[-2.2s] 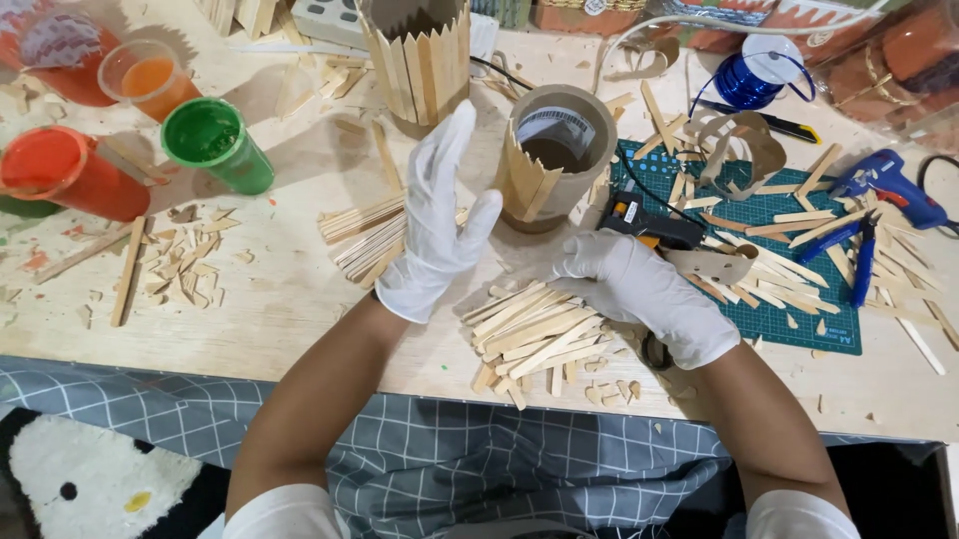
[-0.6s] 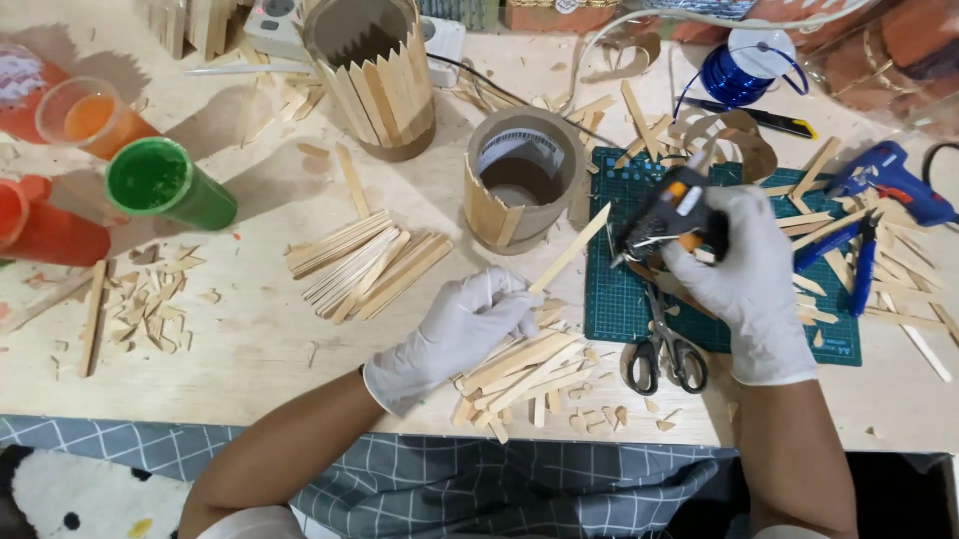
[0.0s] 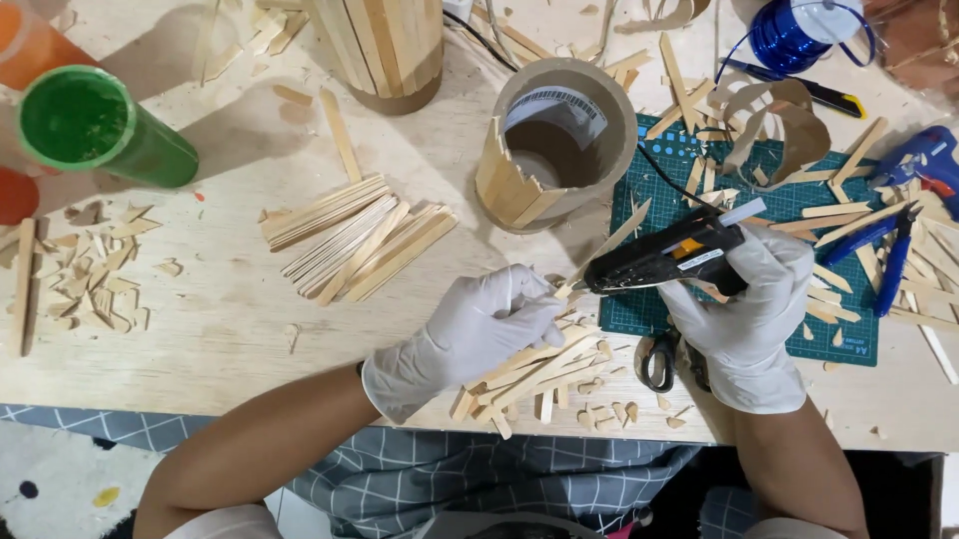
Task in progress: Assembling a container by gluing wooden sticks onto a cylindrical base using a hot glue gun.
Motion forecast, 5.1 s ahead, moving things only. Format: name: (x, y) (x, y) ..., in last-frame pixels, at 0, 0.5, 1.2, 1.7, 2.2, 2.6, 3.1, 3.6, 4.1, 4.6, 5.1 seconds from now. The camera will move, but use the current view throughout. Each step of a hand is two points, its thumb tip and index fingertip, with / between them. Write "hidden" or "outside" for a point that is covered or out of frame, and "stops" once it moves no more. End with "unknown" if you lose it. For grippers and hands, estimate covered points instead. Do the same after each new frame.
black hot glue gun: (670, 255) (667, 259) (731, 224) (746, 187) (634, 240) stops
pointed wooden stick: (605, 247) (604, 245) (599, 249) (602, 245) (631, 295) (636, 315) (573, 232) (547, 221) (539, 222) stops
left hand: (555, 310)/(554, 311) (553, 306)/(546, 317) (558, 308)/(544, 320) (558, 303)/(549, 314) (557, 323)/(567, 332) (561, 326)/(564, 336) (516, 229)/(431, 123) (538, 240)/(481, 129) (547, 242)/(485, 128) stops
right hand: (661, 259)/(734, 243) (666, 255)/(734, 238) (733, 233)/(802, 217) (721, 205)/(801, 178) (690, 278)/(681, 236) (690, 287)/(683, 285) (636, 202)/(620, 190) (602, 192)/(596, 184) (598, 206)/(592, 194) (594, 198)/(589, 195) (596, 182)/(588, 189)

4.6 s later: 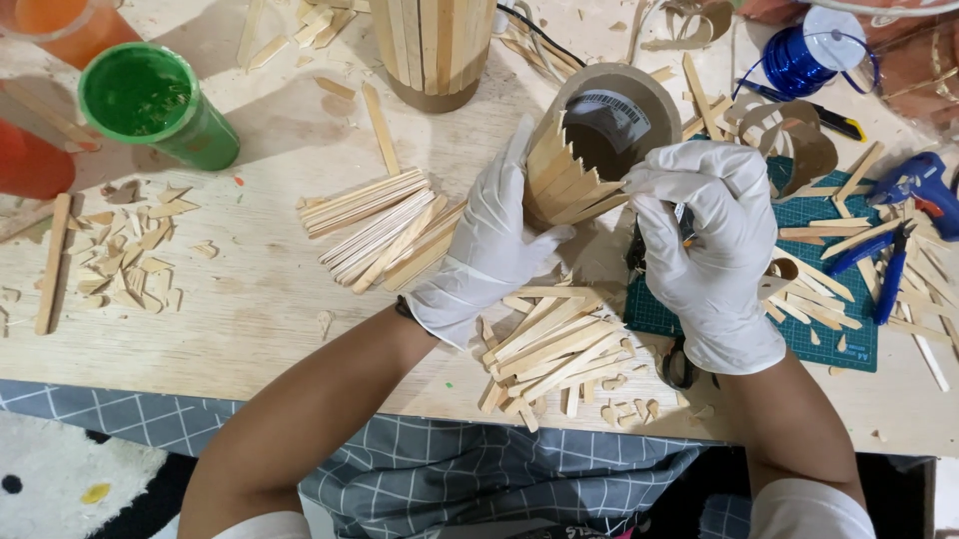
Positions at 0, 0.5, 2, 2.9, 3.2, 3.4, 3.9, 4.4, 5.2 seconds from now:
black hot glue gun: (638, 246) (638, 246) (638, 246) (638, 246) (638, 246) (638, 246) (638, 246) (684, 224) (818, 177)
pointed wooden stick: (557, 290) (557, 290) (557, 290) (557, 290) (557, 290) (550, 292) (630, 267) (642, 259) (640, 255)
left hand: (574, 235)/(525, 132) (571, 234)/(525, 130) (575, 224)/(529, 128) (576, 224)/(539, 125) (544, 191)/(510, 105) (521, 195)/(506, 126) (589, 277)/(542, 293) (578, 266)/(568, 305) (567, 265)/(562, 307)
right hand: (646, 189)/(639, 187) (645, 176)/(637, 182) (626, 186)/(647, 184) (605, 218)/(682, 149) (605, 312)/(605, 289) (593, 296)/(591, 286) (666, 265)/(657, 255) (677, 270)/(693, 201) (776, 204)/(862, 167)

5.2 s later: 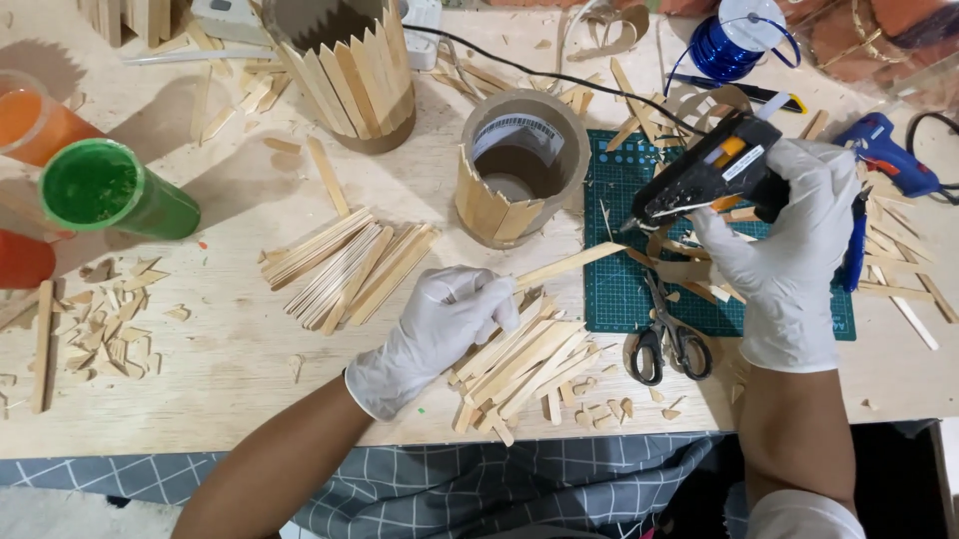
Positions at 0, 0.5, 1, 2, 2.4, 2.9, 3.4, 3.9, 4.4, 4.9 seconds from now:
black hot glue gun: (712, 169) (612, 242) (610, 242) (646, 221) (680, 206) (636, 226) (609, 269) stops
pointed wooden stick: (569, 264) (541, 288) (542, 287) (553, 275) (560, 270) (581, 287) (583, 283) (575, 265) (530, 244) (522, 237)
left hand: (510, 281)/(510, 322) (526, 289)/(522, 336) (524, 285)/(517, 330) (511, 281)/(511, 327) (505, 276)/(508, 324) (517, 292)/(515, 334) (513, 291)/(512, 338) (438, 249)/(422, 244) (527, 249)/(440, 144) (524, 239)/(446, 140)
right hand: (698, 195)/(766, 150) (616, 250)/(664, 204) (627, 235)/(668, 205) (667, 222)/(713, 194) (715, 200)/(751, 184) (657, 251)/(646, 195) (650, 300)/(652, 270) (653, 237)/(640, 229) (612, 204)/(582, 197) (594, 196)/(564, 201)

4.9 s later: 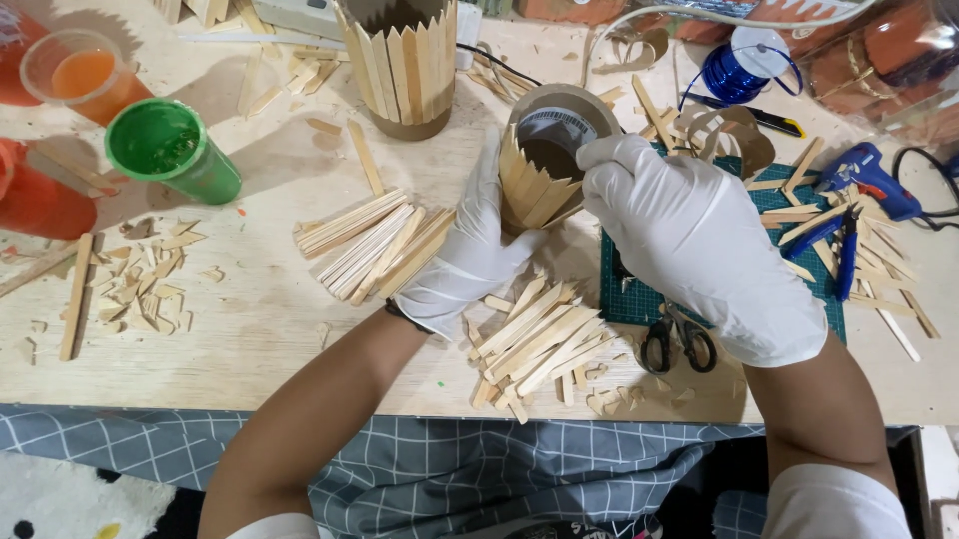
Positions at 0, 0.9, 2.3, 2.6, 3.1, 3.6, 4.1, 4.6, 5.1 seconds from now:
black hot glue gun: (619, 266) (619, 266) (619, 266) (619, 266) (619, 266) (653, 231) (722, 210) (745, 251) (705, 281)
pointed wooden stick: (550, 204) (546, 202) (542, 202) (542, 205) (531, 198) stops
pointed wooden stick: (563, 214) (561, 207) (557, 203) (558, 205) (542, 202) stops
left hand: (550, 228)/(489, 129) (542, 228)/(491, 133) (548, 226)/(496, 129) (555, 234)/(503, 133) (556, 236)/(485, 116) (523, 206)/(452, 108) (372, 376)/(334, 342) (484, 365)/(490, 341) (483, 327)/(463, 355)
right hand: (631, 180)/(602, 185) (601, 166)/(596, 185) (563, 205)/(579, 179) (559, 207)/(576, 183) (611, 224)/(638, 150) (668, 264)/(671, 204) (696, 228)/(730, 181) (705, 272)/(730, 232) (679, 303)/(683, 243)

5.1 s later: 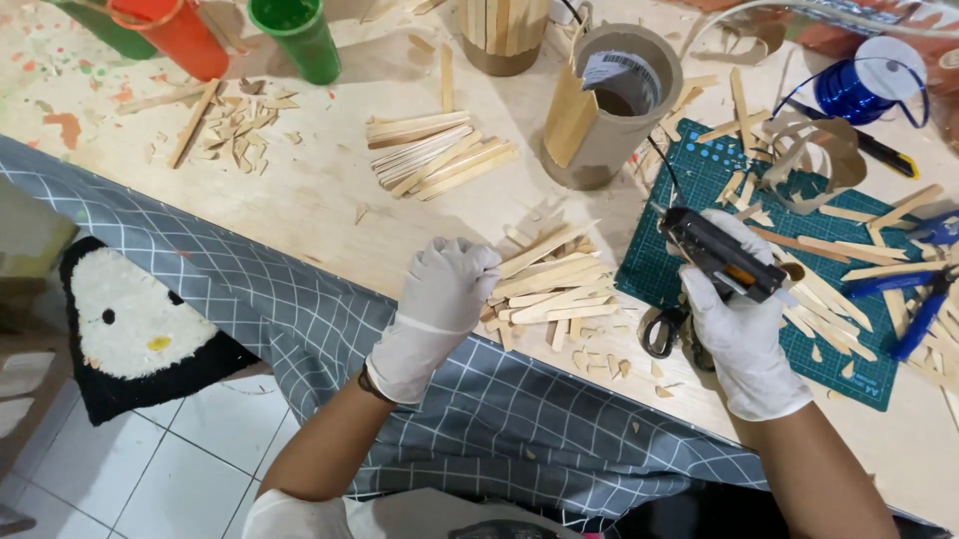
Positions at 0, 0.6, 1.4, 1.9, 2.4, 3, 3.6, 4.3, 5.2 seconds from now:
black hot glue gun: (721, 255) (667, 311) (648, 324) (652, 317) (684, 292) (646, 260) stops
pointed wooden stick: (569, 127) (569, 127) (569, 127) (569, 127) (569, 127) (569, 127) (569, 127) (569, 127) (598, 130)
pointed wooden stick: (578, 132) (578, 132) (578, 132) (578, 132) (578, 132) (578, 132) (578, 132) (578, 132) (605, 137)
pointed wooden stick: (539, 252) (552, 243) (602, 253) (601, 255) (598, 261) (552, 258) (589, 310) (599, 158) (558, 140)
left hand: (498, 256)/(471, 272) (513, 300)/(519, 297) (547, 310)/(534, 327) (553, 314)/(546, 304) (525, 314)/(528, 303) (517, 312)/(513, 304) (524, 332)/(527, 366) (475, 247)/(479, 202) (590, 178)/(557, 125)
right hand: (687, 271)/(712, 217) (658, 328)/(661, 271) (645, 344)/(632, 299) (649, 333)/(647, 296) (665, 306)/(687, 278) (667, 288)/(661, 230) (658, 284)/(649, 252) (657, 131)/(657, 134) (602, 108)/(594, 107)

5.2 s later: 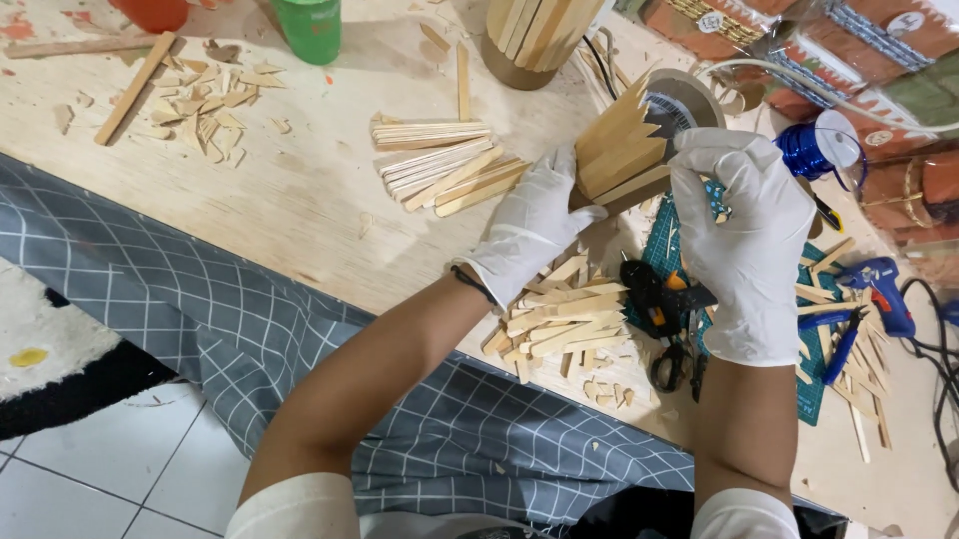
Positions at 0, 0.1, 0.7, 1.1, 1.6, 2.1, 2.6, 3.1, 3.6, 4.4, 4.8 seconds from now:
black hot glue gun: (659, 296) (659, 296) (659, 296) (659, 296) (659, 296) (659, 296) (659, 296) (653, 298) (774, 280) (674, 321) (668, 321)
pointed wooden stick: hidden hidden hidden hidden hidden hidden (578, 269) (569, 272) (619, 265) (633, 263) (635, 261)
left hand: (606, 209)/(575, 151) (606, 207)/(575, 154) (605, 205)/(578, 156) (606, 206)/(577, 157) (602, 207)/(571, 157) (600, 193)/(575, 144) (591, 317)/(546, 293) (564, 309)/(544, 305) (572, 317)/(566, 319) (588, 316)/(576, 296) (596, 321)/(583, 300)
right hand: (685, 162)/(683, 161) (685, 161)/(686, 161) (695, 153)/(688, 158) (694, 154)/(690, 154) (688, 150)/(688, 158) (646, 179)/(676, 144) (673, 309)/(699, 264) (704, 307)/(656, 266) (758, 294)/(756, 265) (657, 332)/(646, 301) (649, 332)/(653, 312)

